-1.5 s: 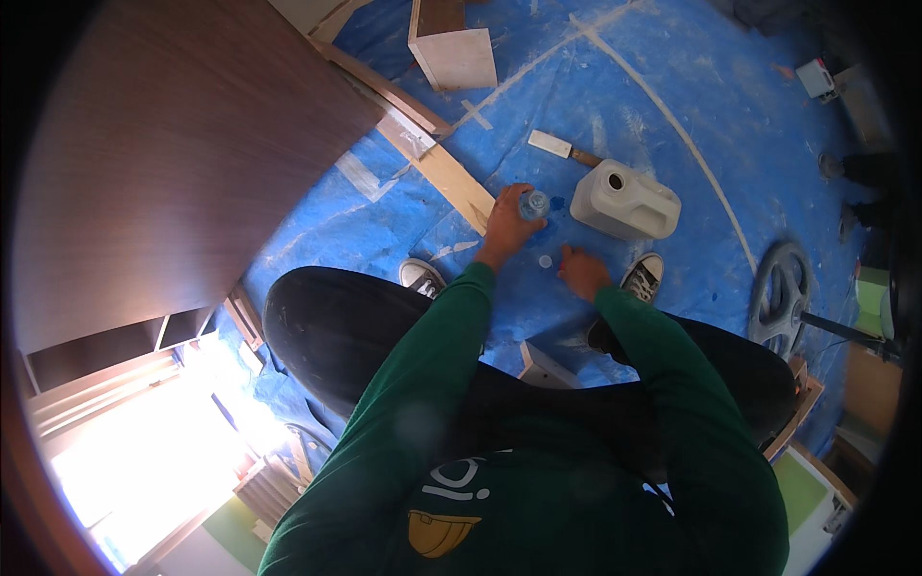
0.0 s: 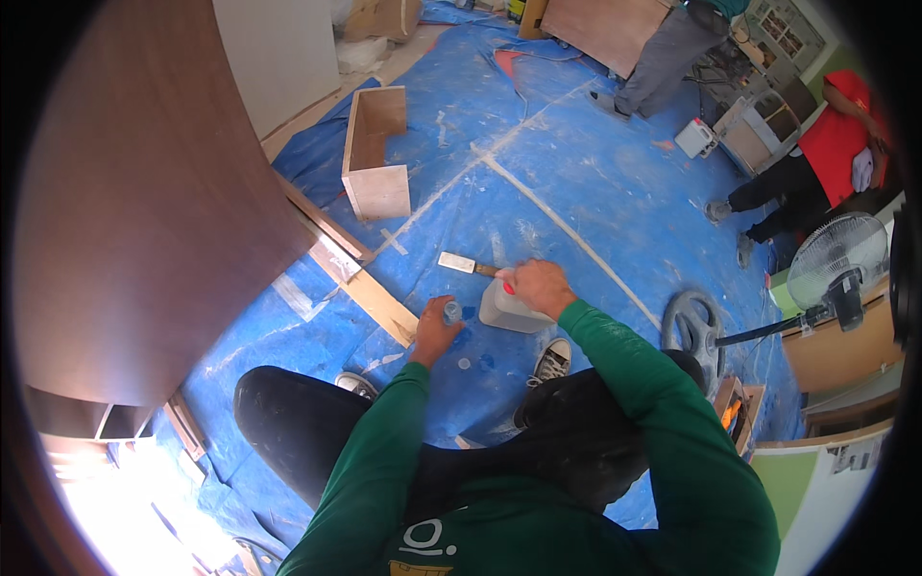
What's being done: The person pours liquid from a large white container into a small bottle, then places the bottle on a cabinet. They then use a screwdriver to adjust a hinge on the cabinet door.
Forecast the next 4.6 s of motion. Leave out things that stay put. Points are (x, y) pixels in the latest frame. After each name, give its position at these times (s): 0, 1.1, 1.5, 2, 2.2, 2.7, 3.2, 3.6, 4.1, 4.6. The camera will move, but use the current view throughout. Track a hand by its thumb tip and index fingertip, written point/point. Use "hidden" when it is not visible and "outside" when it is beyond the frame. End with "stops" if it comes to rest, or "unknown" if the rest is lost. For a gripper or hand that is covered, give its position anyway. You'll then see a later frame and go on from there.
small clear plastic bottle: (452, 312) (453, 311) (455, 310) (451, 311) (453, 312) (479, 294) (481, 298) (490, 321) (515, 341) (505, 344)
small white bottle cap: (464, 363) (464, 363) (464, 363) (473, 333) (478, 319) (491, 274) (527, 231) (542, 273) (557, 310) hidden
left hand: (463, 325)/(452, 297) (465, 323)/(455, 296) (466, 322)/(456, 295) (464, 324)/(455, 296) (467, 327)/(456, 300) (496, 309)/(485, 281) (519, 308)/(520, 271) (517, 340)/(529, 305) (530, 360)/(536, 321) (532, 356)/(535, 315)
right hand: (506, 283)/(516, 274) (513, 288)/(520, 281) (512, 280)/(524, 272) (463, 371)/(465, 357) (460, 372)/(464, 360) (505, 286)/(494, 269) (544, 249)/(523, 226) (553, 289)/(538, 261) (544, 313)/(560, 297) (534, 302)/(546, 298)

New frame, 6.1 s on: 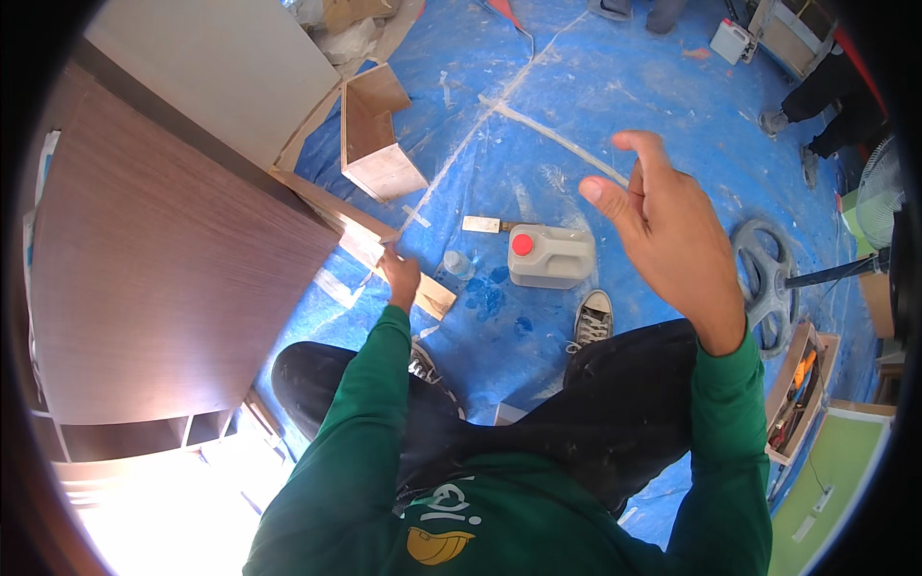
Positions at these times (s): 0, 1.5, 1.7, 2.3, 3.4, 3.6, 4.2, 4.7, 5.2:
small hand saw with wooden handle: (496, 225) hidden (353, 398) (383, 385) (357, 395) stops
wooden toolbox with tools: (800, 392) (800, 392) (800, 392) (800, 392) (800, 392) (800, 392) (804, 410) (800, 404) (779, 428)
left hand: (419, 254)/(404, 236) (349, 322)/(337, 309) (361, 394)/(348, 391) (399, 394)/(381, 378) (456, 355)/(474, 346) (443, 342)/(460, 336) (413, 238)/(432, 219) (370, 236)/(409, 225) (422, 231)/(447, 215)
right hand: (595, 188)/(632, 159) (694, 220)/(683, 197) (639, 319)/(628, 310) (736, 395)/(735, 377) (661, 423)/(661, 405) (637, 434)/(641, 415) (739, 432)/(754, 434) (753, 439)/(756, 441) (711, 447)/(712, 453)

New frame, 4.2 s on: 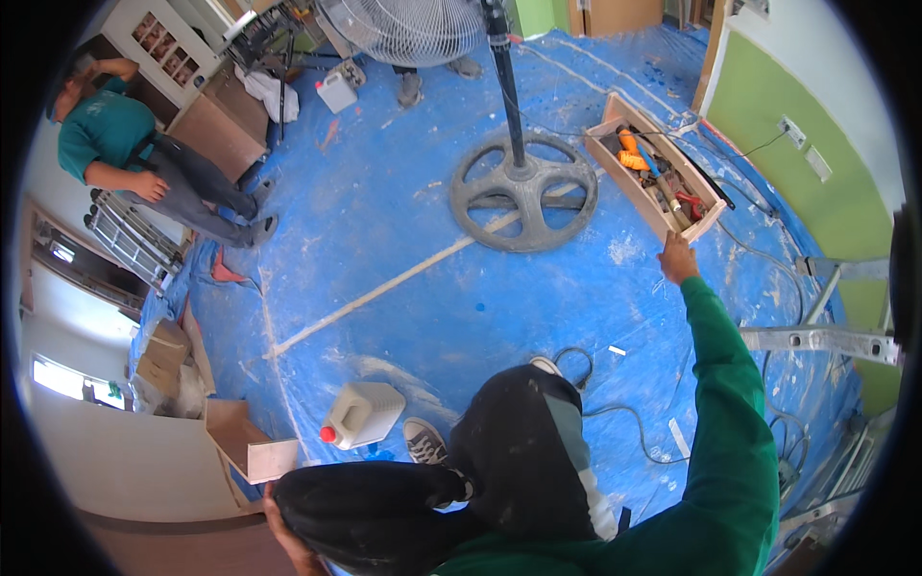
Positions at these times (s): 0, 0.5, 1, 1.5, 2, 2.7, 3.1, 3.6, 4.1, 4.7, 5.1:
wooden toolbox with tools: (655, 170) (651, 168) (651, 220) (645, 272) (632, 270) stops
left hand: (263, 503)/(272, 482) (255, 518)/(269, 495) (263, 496)/(274, 473) (267, 495)/(273, 477) (261, 502)/(269, 482) (265, 509)/(277, 487) (273, 503)/(283, 486) (275, 495)/(284, 479) (290, 516)/(277, 493) (360, 537)/(348, 517) (381, 491)/(348, 495)
right hand: (657, 258)/(669, 237) (679, 235)/(683, 230) (655, 301)/(665, 299) (614, 358)/(623, 358) (622, 236)/(615, 225) (631, 222)/(632, 222) (627, 221)/(629, 220) (632, 219)/(633, 221) (616, 236)/(620, 222) (622, 198)/(609, 202) (441, 328)/(453, 325)

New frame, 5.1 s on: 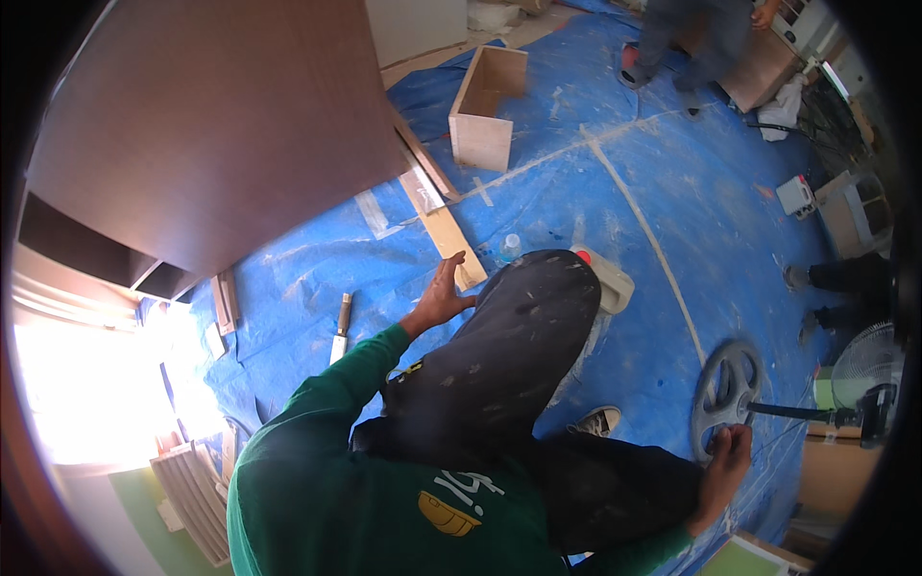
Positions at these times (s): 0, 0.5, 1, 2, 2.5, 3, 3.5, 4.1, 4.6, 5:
small clear plastic bottle: (510, 249) (510, 233) (648, 175) (679, 283) (672, 292) (676, 320) stops
small white bottle cap: (511, 240) (515, 220) (695, 155) (719, 297) (717, 309) (718, 342) (720, 337) (722, 336) (715, 342) (714, 343)
small dark screw: hidden (726, 453) (790, 354) (746, 308) (746, 318) (728, 357) (732, 344) (731, 342) (730, 333) (729, 326)
left hand: (481, 296)/(462, 251) (517, 245)/(508, 228) (674, 225)/(672, 168) (684, 315)/(712, 279) (668, 322)/(700, 293) (666, 344)/(703, 321) (667, 342)/(707, 317) (667, 345)/(706, 321) (664, 345)/(699, 318) (664, 326)/(704, 303)
right hand: (729, 431)/(727, 436) (720, 438)/(722, 438) (781, 345)/(774, 339) (759, 310)/(759, 306) (745, 319)/(750, 316) (736, 370)/(740, 362) (734, 367)/(741, 357) (735, 363)/(741, 351) (729, 373)/(731, 359) (721, 344)/(710, 355)

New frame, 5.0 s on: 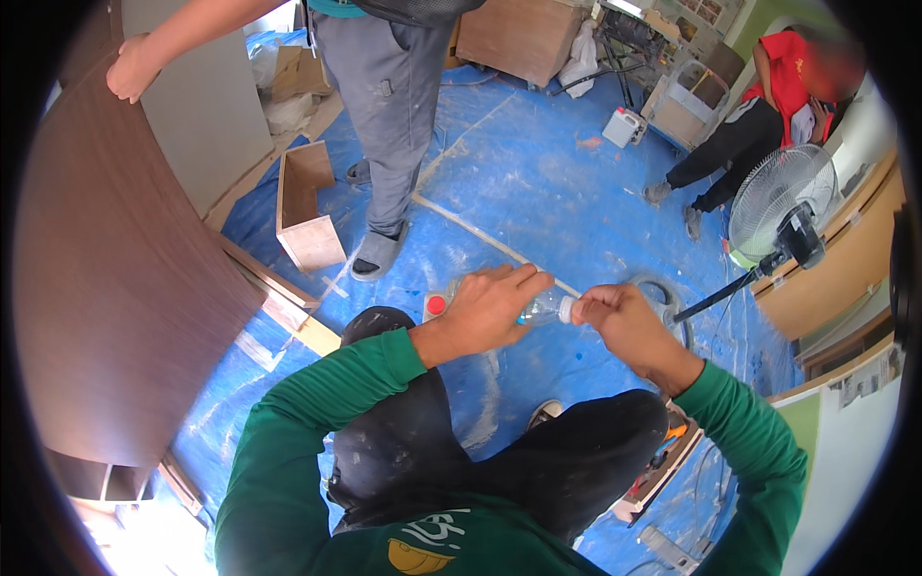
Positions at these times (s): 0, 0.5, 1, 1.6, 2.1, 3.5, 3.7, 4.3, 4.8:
small clear plastic bottle: (530, 308) (528, 292) (537, 301) (532, 292) (538, 317) (543, 319) (534, 316) (522, 320) (491, 308)
small white bottle cap: (568, 310) (561, 283) (571, 291) (562, 282) (571, 310) (573, 310) (562, 307) (549, 308) (513, 294)
small dark screw: (572, 288) (571, 282) (576, 291) (571, 281) (581, 308) (583, 310) (572, 308) hidden hidden
left hand: (524, 320)/(545, 282) (522, 309)/(537, 266) (534, 323)/(552, 280) (524, 311)/(540, 271) (530, 347)/(556, 311) (536, 344)/(556, 305) (528, 336)/(548, 296) (537, 355)/(541, 303) (501, 328)/(505, 282)
right hand: (579, 305)/(576, 319) (579, 284)/(581, 279) (596, 299)/(596, 293) (583, 283)/(590, 286) (607, 321)/(601, 308) (601, 320)/(597, 308) (582, 313)/(590, 308) (573, 306)/(579, 302) (545, 287)/(550, 309)

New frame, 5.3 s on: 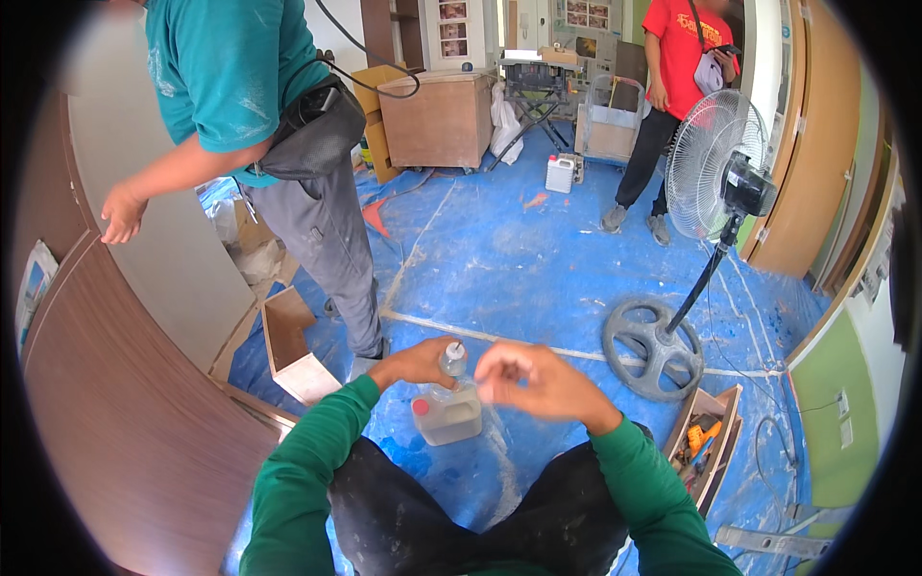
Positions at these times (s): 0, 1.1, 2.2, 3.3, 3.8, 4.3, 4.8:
small clear plastic bottle: (451, 369) (429, 366) (462, 354) (467, 360) (458, 360) stops
small white bottle cap: (455, 351) (428, 347) (472, 342) (475, 349) (467, 350) (463, 344) (462, 343)
small dark screw: (457, 346) (428, 338) (479, 339) (483, 343) (478, 338) stops
left hand: (453, 391)/(462, 360) (440, 382)/(442, 352) (468, 376)/(466, 340) (472, 385)/(472, 349) (467, 382)/(466, 346) stops
right hand: (483, 398)/(483, 392) (865, 438)/(887, 308) (483, 331)/(491, 331) (484, 338)/(493, 338) (465, 338)/(471, 308) (428, 544)/(430, 539) (461, 553)/(470, 529)

